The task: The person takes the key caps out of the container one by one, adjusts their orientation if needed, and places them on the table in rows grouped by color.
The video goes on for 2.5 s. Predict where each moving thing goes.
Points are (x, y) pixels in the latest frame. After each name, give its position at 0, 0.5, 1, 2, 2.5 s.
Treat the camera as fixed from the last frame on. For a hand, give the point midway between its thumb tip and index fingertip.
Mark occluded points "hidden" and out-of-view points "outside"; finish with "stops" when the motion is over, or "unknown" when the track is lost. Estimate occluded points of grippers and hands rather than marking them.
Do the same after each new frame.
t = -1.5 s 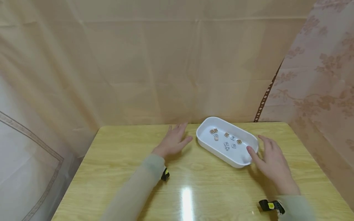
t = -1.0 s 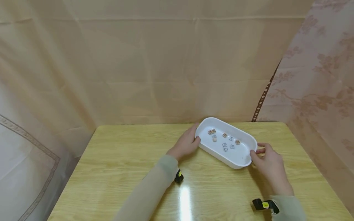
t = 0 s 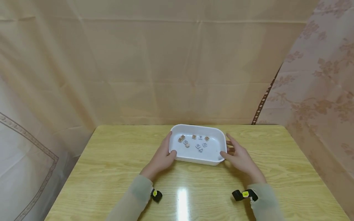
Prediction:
white plastic container: (197, 144) (189, 144) stops
left hand: (173, 140) (166, 142) stops
right hand: (224, 143) (215, 141) (215, 140) (215, 140) (213, 137)

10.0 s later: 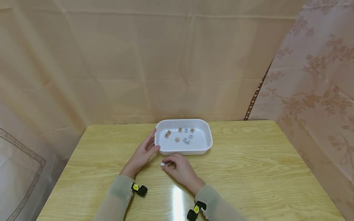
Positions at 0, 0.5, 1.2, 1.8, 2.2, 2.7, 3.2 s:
right hand: (162, 164) (162, 165) (163, 164) (164, 164) (164, 164) (173, 159) (183, 131)

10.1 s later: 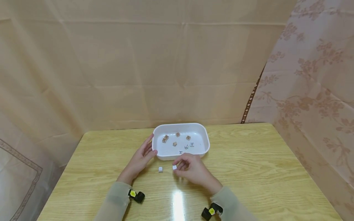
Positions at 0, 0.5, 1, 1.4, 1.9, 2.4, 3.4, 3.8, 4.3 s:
right hand: (173, 169) (169, 171) (168, 169) (168, 169) (167, 169) (168, 169) (175, 165) (178, 148) (183, 135)

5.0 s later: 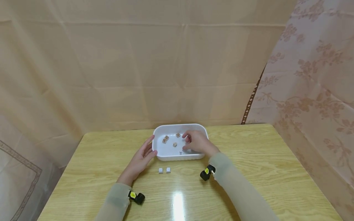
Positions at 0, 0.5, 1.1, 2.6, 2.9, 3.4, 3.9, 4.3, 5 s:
white key cap: hidden (182, 144) (179, 144) (177, 140) (177, 139) (177, 138) (177, 138) (176, 137) (181, 146)
right hand: (184, 144) (181, 145) (178, 145) (176, 142) (176, 141) (177, 139) (177, 139) (175, 138) (180, 148)

